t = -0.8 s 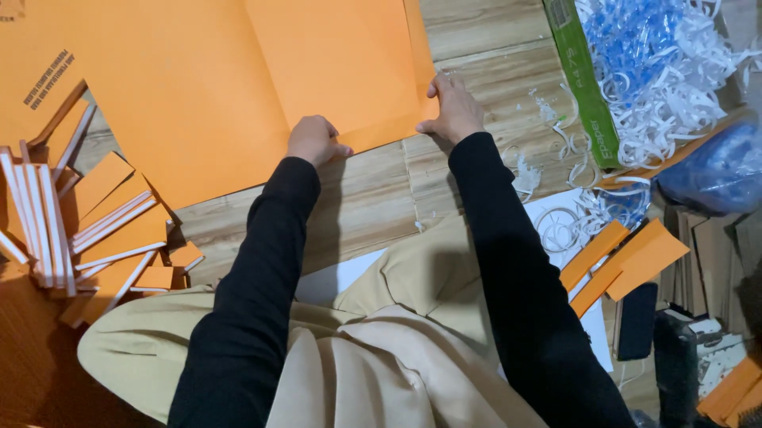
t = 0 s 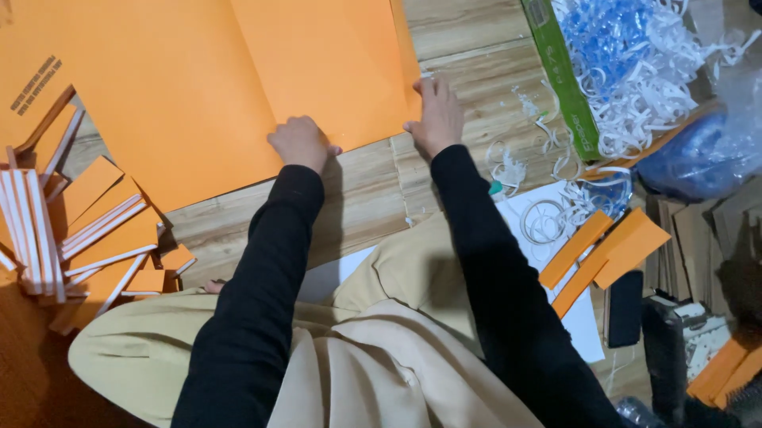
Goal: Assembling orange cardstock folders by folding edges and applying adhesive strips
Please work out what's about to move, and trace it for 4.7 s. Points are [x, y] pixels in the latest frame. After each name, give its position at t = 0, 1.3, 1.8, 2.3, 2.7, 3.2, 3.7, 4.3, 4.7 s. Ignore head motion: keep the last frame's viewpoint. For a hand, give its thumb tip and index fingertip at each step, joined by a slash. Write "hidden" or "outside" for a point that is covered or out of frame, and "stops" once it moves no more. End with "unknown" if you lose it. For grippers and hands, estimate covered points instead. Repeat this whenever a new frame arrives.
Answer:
orange cardstock folder: [244, 77] [252, 66] [245, 68] [256, 67] [233, 30] [232, 47] [286, 61] [286, 67] [284, 58]
small green lighter: [495, 188] [336, 153] [393, 134] [469, 147] [534, 158] stops
left hand: [342, 152]/[306, 132] [324, 150]/[324, 148] [321, 146]/[321, 145] [217, 197]/[211, 225] [196, 151]/[183, 185] [207, 131]/[173, 130] [281, 179]/[294, 144] [379, 125]/[384, 99] [357, 38]/outside
right hand: [404, 127]/[417, 89] [344, 166]/[345, 151] [392, 150]/[399, 141] [454, 140]/[498, 113] [400, 135]/[389, 103] [392, 133]/[381, 111] [366, 96]/[362, 70] [389, 93]/[374, 77] [359, 110]/[366, 69]

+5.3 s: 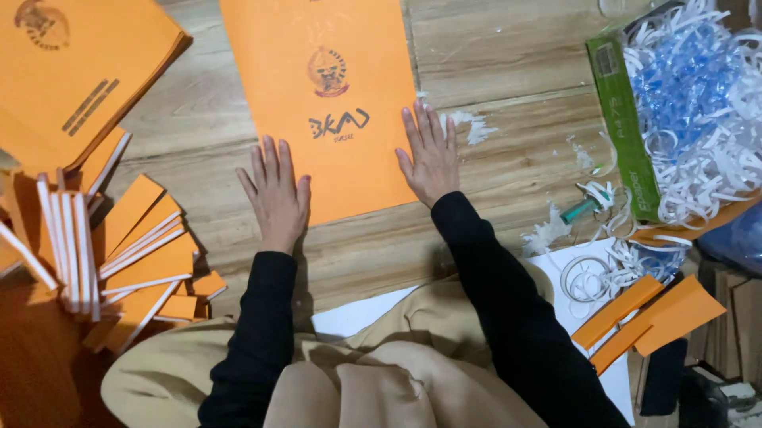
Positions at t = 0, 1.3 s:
left hand: [307, 176]/[284, 142] [313, 246]/[290, 210]

